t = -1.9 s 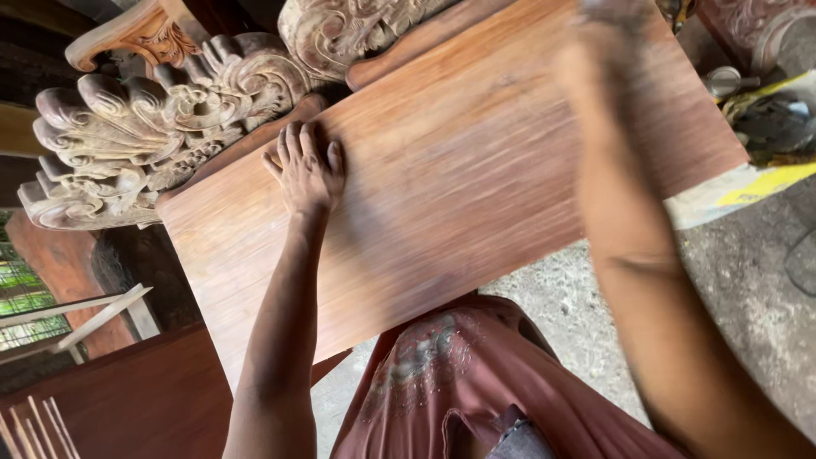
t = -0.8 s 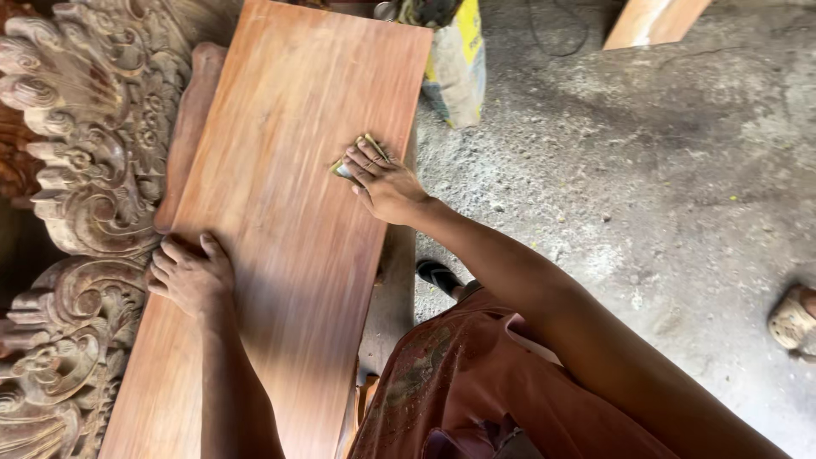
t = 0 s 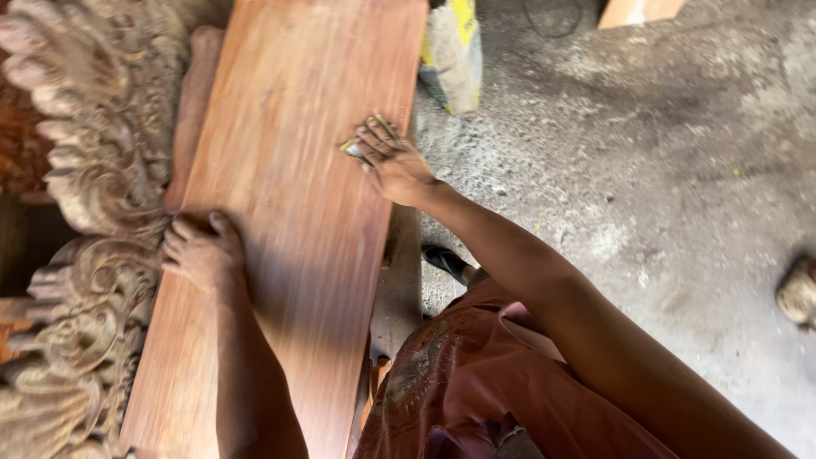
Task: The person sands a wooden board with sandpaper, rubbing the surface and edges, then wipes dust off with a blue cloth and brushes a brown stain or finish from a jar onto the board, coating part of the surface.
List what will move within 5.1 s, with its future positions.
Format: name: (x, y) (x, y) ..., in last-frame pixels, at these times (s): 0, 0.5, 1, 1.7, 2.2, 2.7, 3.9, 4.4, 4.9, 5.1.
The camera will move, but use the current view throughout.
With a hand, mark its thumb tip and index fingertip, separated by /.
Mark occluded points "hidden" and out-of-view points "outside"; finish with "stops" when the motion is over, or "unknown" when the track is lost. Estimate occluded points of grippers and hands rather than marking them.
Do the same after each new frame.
folded yellow sandpaper: (367, 138) (364, 134) (362, 131) (355, 137) (356, 138) (363, 137) (332, 64) (337, 75) stops
left hand: (215, 209)/(175, 215) (205, 201)/(156, 208) (216, 205)/(185, 207) (318, 163)/(302, 156) (312, 167)/(297, 155) (319, 146)/(310, 137) (228, 192)/(203, 197) (226, 192)/(200, 198) (225, 197)/(198, 203) (225, 200)/(204, 203)
right hand: (365, 164)/(357, 137) (361, 153)/(353, 132) (353, 155)/(338, 131) (343, 167)/(339, 136) (346, 169)/(342, 137) (355, 162)/(347, 138) (318, 97)/(326, 59) (323, 107)/(330, 71) (323, 106)/(330, 71) (323, 109)/(324, 80)

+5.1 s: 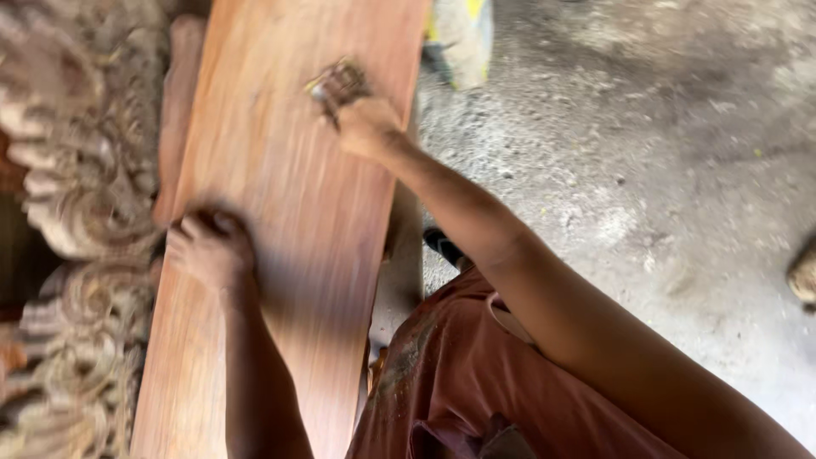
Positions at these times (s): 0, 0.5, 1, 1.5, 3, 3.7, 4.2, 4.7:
folded yellow sandpaper: (333, 83) (439, 209) (569, 252) (798, 394) (447, 220) (209, 166) (204, 291) (209, 319)
left hand: (222, 216)/(200, 219) (316, 166)/(271, 140) (385, 195)/(349, 144) (529, 256)/(525, 222) (384, 282)/(366, 251) (250, 369)/(225, 397) (230, 406)/(244, 446) (229, 414)/(248, 435)
right hand: (321, 117)/(321, 83) (424, 235)/(419, 211) (546, 283)/(554, 251) (758, 402)/(781, 381) (449, 248)/(447, 230) (239, 198)/(210, 195) (236, 306)/(208, 314) (232, 326)/(212, 332)

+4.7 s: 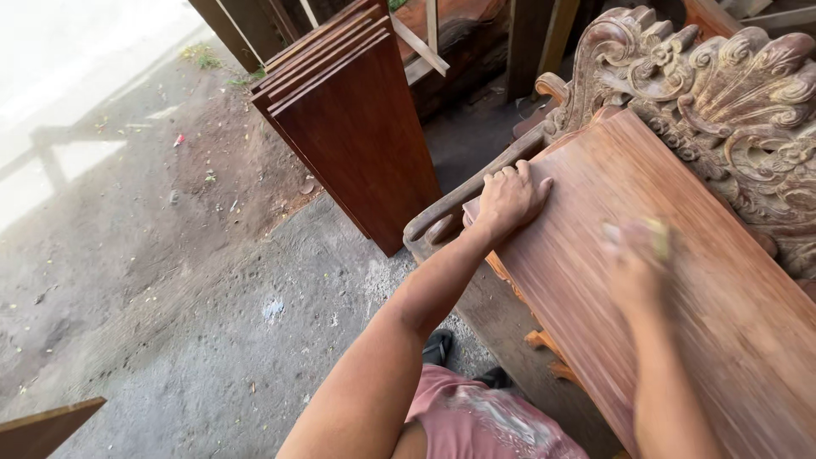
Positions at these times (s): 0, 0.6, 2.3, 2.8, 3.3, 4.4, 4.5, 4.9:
folded yellow sandpaper: (640, 238) (646, 209) (654, 152) (645, 167) (742, 277) outside (792, 363) outside
left hand: (553, 181)/(521, 172) (553, 173)/(521, 164) (538, 190)/(507, 183) (535, 190)/(503, 186) (552, 186)/(515, 181) (726, 298)/(727, 244) (726, 298)/(728, 244) (718, 291)/(720, 240)
right hand: (614, 247)/(624, 226) (611, 199)/(611, 172) (621, 159)/(646, 140) (649, 188)/(680, 163) (740, 268)/(775, 255) (801, 370)/outside (814, 387)/outside outside

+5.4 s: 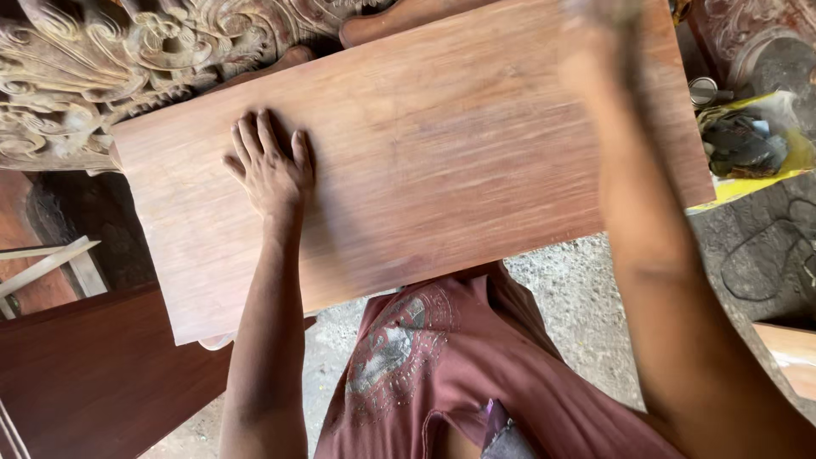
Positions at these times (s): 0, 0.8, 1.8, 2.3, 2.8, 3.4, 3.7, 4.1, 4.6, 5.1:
folded yellow sandpaper: (604, 10) (660, 48) (693, 112) (606, 157) (555, 151) (500, 139) (516, 119) (533, 99) (446, 68) (496, 18)
left hand: (301, 127)/(257, 104) (302, 125)/(257, 102) (299, 132)/(256, 112) (295, 135)/(255, 115) (296, 134)/(254, 114) (299, 134)/(256, 114) (297, 139)/(255, 118) (294, 137)/(251, 116) (298, 137)/(252, 116) (294, 149)/(257, 129)
right hand: (563, 12)/(572, 12) (602, 70)/(614, 61) (619, 131)/(625, 107) (592, 181)/(597, 153) (564, 168)/(583, 140) (520, 158)/(521, 128) (503, 153)/(513, 117) (524, 125)/(505, 106) (438, 82)/(445, 43) (465, 28)/(469, 7)

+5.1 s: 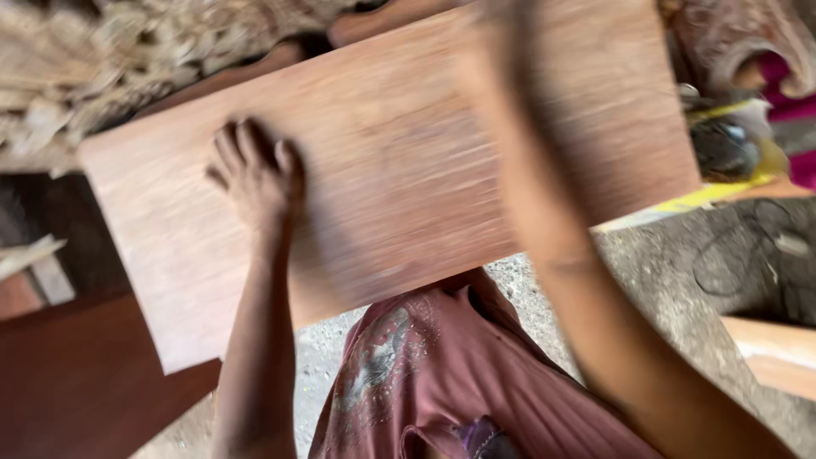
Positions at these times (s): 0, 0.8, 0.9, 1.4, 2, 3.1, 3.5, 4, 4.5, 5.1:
folded yellow sandpaper: (500, 13) (545, 159) (540, 157) (525, 124) (518, 116) (519, 119) (520, 118) (523, 119) (526, 117) (604, 125)
wide reddish wooden board: (395, 172) (362, 181) (361, 187) (383, 181) (392, 175) stops
left hand: (284, 145)/(243, 122) (279, 138)/(241, 114) (283, 138)/(245, 116) (392, 195)/(348, 148) (416, 176)/(382, 128) (402, 161)/(357, 118) (402, 160)/(356, 118) (405, 161)/(360, 118) (408, 164)/(369, 122) (407, 148)/(363, 113)
right hand: (467, 22)/outside (512, 169)/(533, 144) (507, 171)/(530, 144) (498, 149)/(513, 119) (493, 143)/(510, 111) (493, 142)/(509, 109) (492, 143)/(510, 110) (494, 143)/(513, 109) (521, 130)/(527, 104) (551, 154)/(544, 135)

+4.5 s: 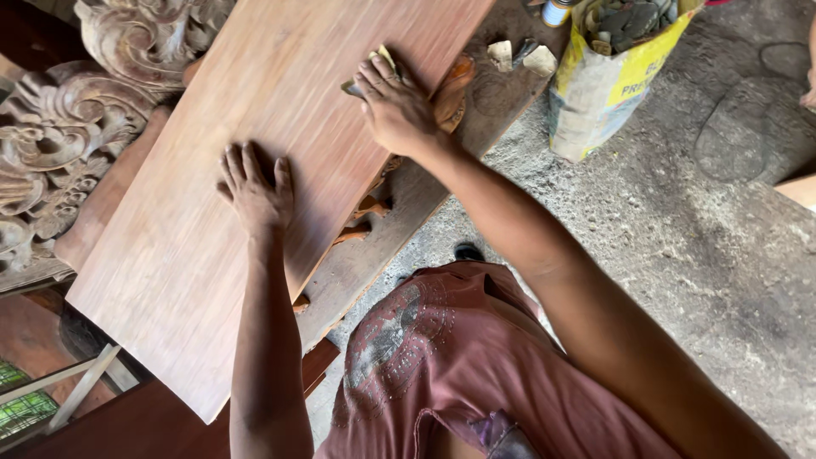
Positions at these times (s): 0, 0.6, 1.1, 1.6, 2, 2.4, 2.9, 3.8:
folded yellow sandpaper: (370, 71) (436, 43) (465, 26) (418, 32) (392, 36) (271, 261) (302, 197) (199, 349)
left hand: (284, 156)/(242, 137) (278, 144)/(232, 131) (278, 144)/(232, 132) (278, 141)/(232, 131) (272, 147)/(239, 133) (250, 330)/(214, 328) (230, 374)/(239, 372) (236, 387)/(258, 377)
right hand: (368, 83)/(367, 61) (408, 92)/(396, 79) (430, 90)/(410, 67) (449, 39)/(440, 12) (390, 73)/(377, 56) (296, 274)/(273, 266) (318, 225)/(299, 217) (238, 350)/(216, 351)

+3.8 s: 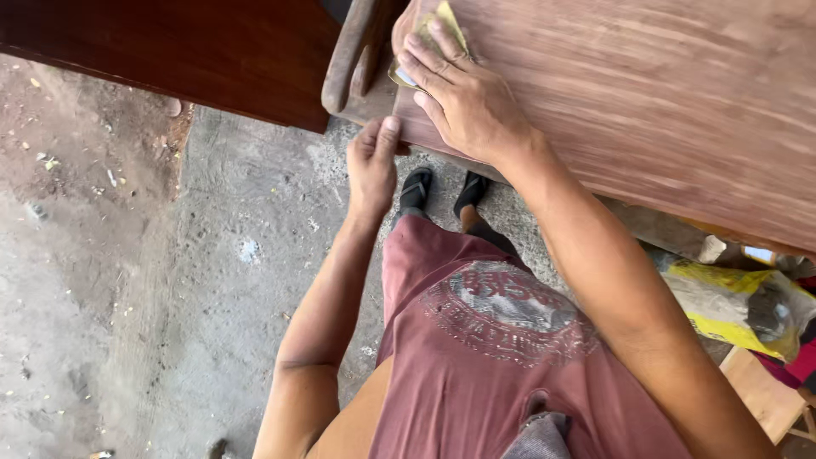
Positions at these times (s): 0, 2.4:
folded yellow sandpaper: (428, 46) outside
left hand: (395, 121)/(406, 138) (502, 63)/outside
right hand: (444, 105)/(435, 73) outside

